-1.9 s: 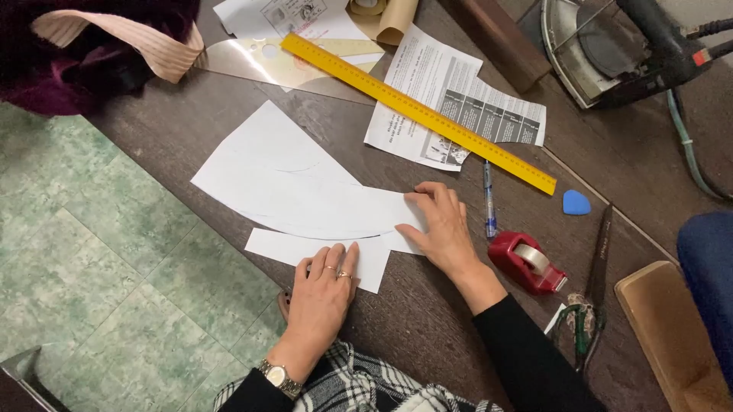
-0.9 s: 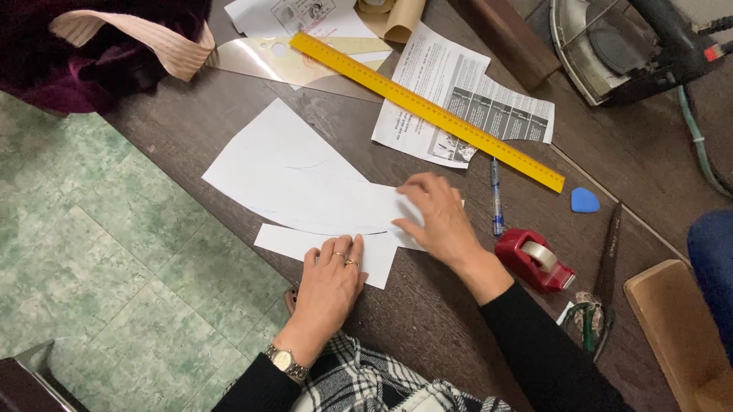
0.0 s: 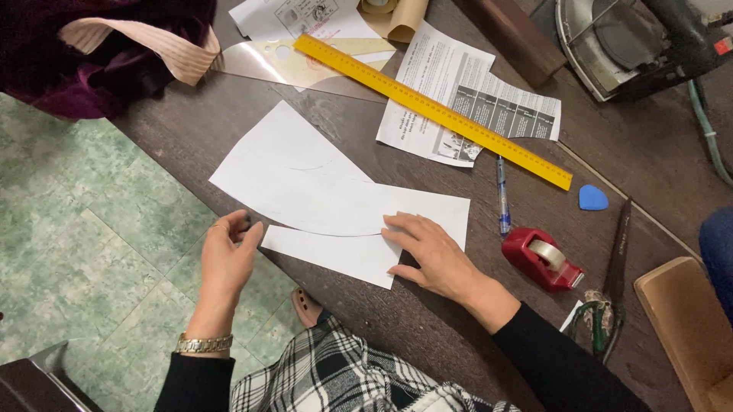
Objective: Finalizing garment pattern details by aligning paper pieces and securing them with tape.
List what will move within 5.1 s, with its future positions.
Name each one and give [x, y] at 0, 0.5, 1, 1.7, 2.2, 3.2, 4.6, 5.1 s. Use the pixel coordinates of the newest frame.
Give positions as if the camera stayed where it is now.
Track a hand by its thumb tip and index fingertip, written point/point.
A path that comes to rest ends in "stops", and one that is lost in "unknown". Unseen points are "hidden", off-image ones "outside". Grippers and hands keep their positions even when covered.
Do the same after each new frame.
narrow white paper strip: [332, 253] [343, 256] [342, 257] [339, 255] [340, 252] [342, 253] [361, 257] [361, 257]
left hand: [260, 226]/[244, 215] [267, 223]/[258, 219] [302, 244]/[263, 217] [289, 245]/[266, 218] [285, 240]/[267, 219] [285, 219]/[266, 214] [357, 233]/[372, 217] [357, 233]/[371, 217]
right hand: [389, 274]/[382, 235] [391, 275]/[380, 233] [391, 275]/[379, 235] [412, 259]/[404, 232] [413, 260]/[403, 235] [401, 264]/[403, 234] [401, 212]/[388, 187] [397, 214]/[382, 186]

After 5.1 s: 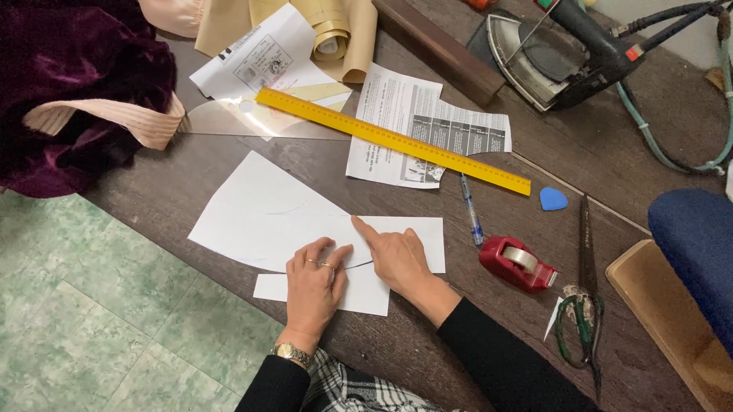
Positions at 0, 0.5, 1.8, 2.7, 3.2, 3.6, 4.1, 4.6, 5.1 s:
right hand: [373, 243]/[356, 218] [384, 247]/[367, 221] [401, 247]/[390, 222] [402, 248]/[389, 222] [402, 248]/[389, 222] [411, 248]/[402, 224] [434, 257]/[433, 236] [428, 268]/[429, 245] [420, 268]/[419, 250]

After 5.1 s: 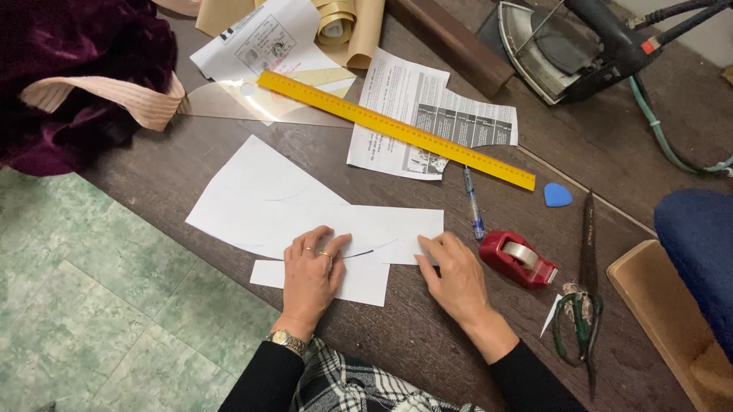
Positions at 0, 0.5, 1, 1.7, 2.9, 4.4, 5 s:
narrow white paper strip: [342, 280] [342, 280] [325, 275] [336, 274] stops
left hand: [336, 257]/[348, 239] [327, 260]/[335, 239] [333, 299]/[347, 283] [356, 297]/[365, 282] [358, 296]/[367, 281] [318, 276]/[323, 271] [320, 307]/[327, 287]
right hand: [420, 259]/[419, 241] [389, 282]/[381, 244] [390, 282]/[383, 245] [394, 277]/[387, 244] [394, 278]/[381, 253] stops

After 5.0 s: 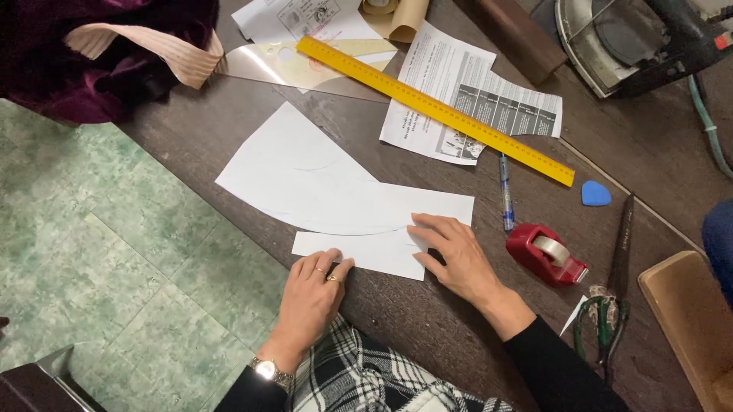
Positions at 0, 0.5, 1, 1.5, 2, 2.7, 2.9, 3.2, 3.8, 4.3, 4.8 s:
yellow ruler: [436, 111] [436, 111] [436, 111] [436, 111] [436, 111] [436, 111] [436, 111] [436, 111] [418, 95] [424, 159] [421, 275]
left hand: [343, 278]/[351, 259] [341, 273]/[349, 255] [340, 271]/[341, 245] [340, 262]/[337, 236] [342, 261]/[340, 238] [331, 224]/[338, 217] [346, 222]/[353, 215] [346, 223]/[354, 214] [346, 224]/[353, 215] [346, 218]/[353, 215] [354, 219]/[356, 219]
right hand: [417, 255]/[409, 229] [419, 256]/[413, 231] [420, 256]/[414, 233] [421, 256]/[415, 231] [421, 256]/[415, 230] [420, 255]/[415, 231] [420, 253]/[414, 232] [476, 179]/[476, 159] [490, 147]/[501, 133] [551, 245]/[556, 259] [536, 315]/[551, 326]

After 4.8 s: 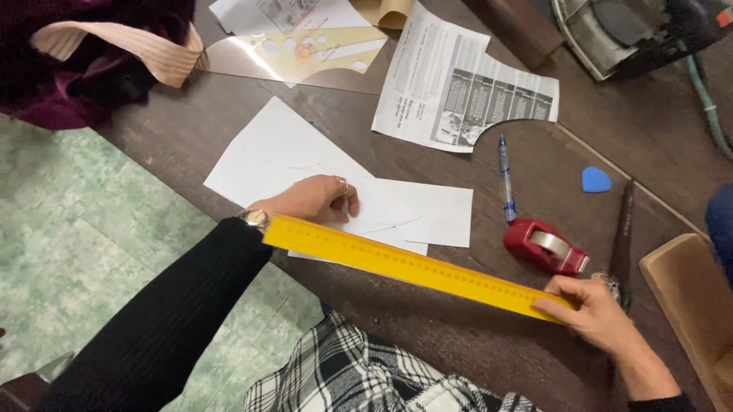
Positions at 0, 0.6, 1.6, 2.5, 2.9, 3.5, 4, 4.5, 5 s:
yellow ruler: [419, 270] [424, 273] [424, 263] [425, 258] stops
left hand: [348, 218]/[351, 218] [345, 218]/[348, 217] [335, 223]/[348, 218] stops
right hand: [536, 305]/[551, 315] [469, 281]/[488, 284] [461, 267]/[485, 271] [461, 261]/[487, 265] stops

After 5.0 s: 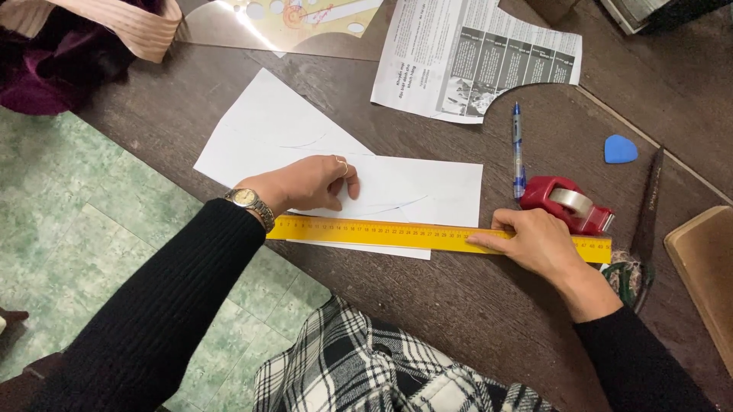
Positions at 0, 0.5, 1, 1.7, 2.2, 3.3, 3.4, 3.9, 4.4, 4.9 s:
yellow ruler: [435, 238] [435, 238] [483, 300] [455, 95] [431, 73] stops
left hand: [336, 205]/[348, 198] [337, 205]/[349, 197] [335, 205]/[351, 200] [339, 210]/[351, 198] [341, 214]/[349, 201] [360, 237]/[361, 213] stops
right hand: [473, 240]/[502, 242] [472, 240]/[502, 242] [559, 294]/[594, 303] [510, 106]/[531, 110] [493, 97]/[501, 83] [433, 238]/[419, 228] [434, 244]/[423, 234] [428, 246]/[423, 233] [460, 232]/[440, 218] [453, 226]/[437, 221]

